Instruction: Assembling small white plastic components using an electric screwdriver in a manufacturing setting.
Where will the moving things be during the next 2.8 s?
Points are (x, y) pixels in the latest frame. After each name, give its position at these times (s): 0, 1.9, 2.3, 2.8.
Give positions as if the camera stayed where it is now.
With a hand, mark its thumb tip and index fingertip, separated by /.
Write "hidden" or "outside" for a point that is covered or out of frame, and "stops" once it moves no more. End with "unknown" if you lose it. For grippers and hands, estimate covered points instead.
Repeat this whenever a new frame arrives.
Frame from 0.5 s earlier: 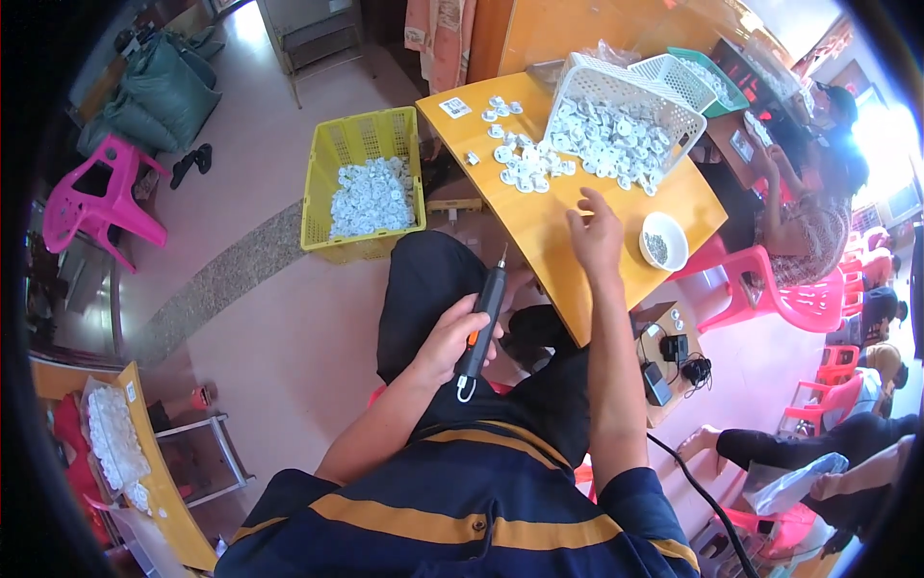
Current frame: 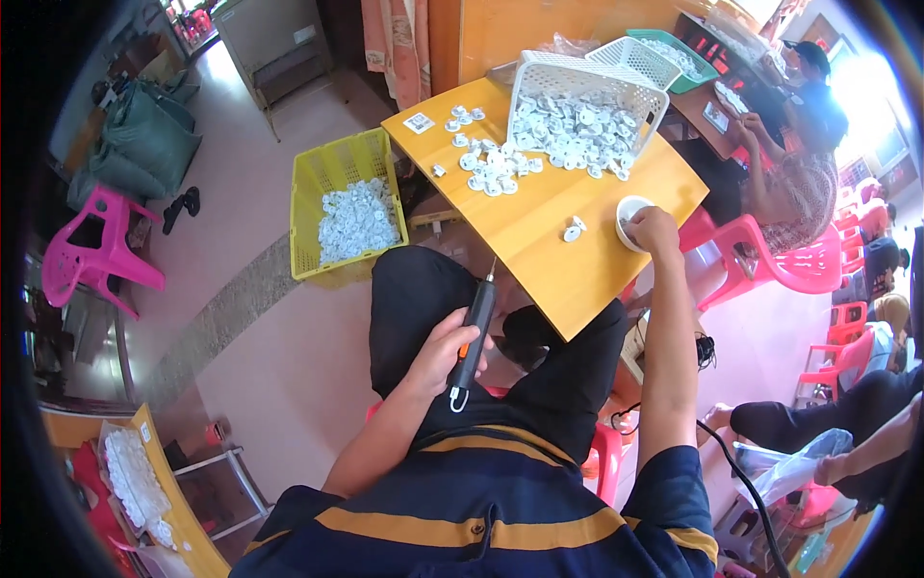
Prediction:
black electric screwdriver: (472, 340) (493, 351) (493, 352) (491, 341)
left hand: (475, 329)/(487, 316) (499, 357)/(512, 330) (501, 362)/(513, 330) (497, 354)/(503, 319)
right hand: (634, 225)/(635, 222) (544, 268)/(542, 259) (544, 273)/(541, 265) (544, 265)/(541, 256)

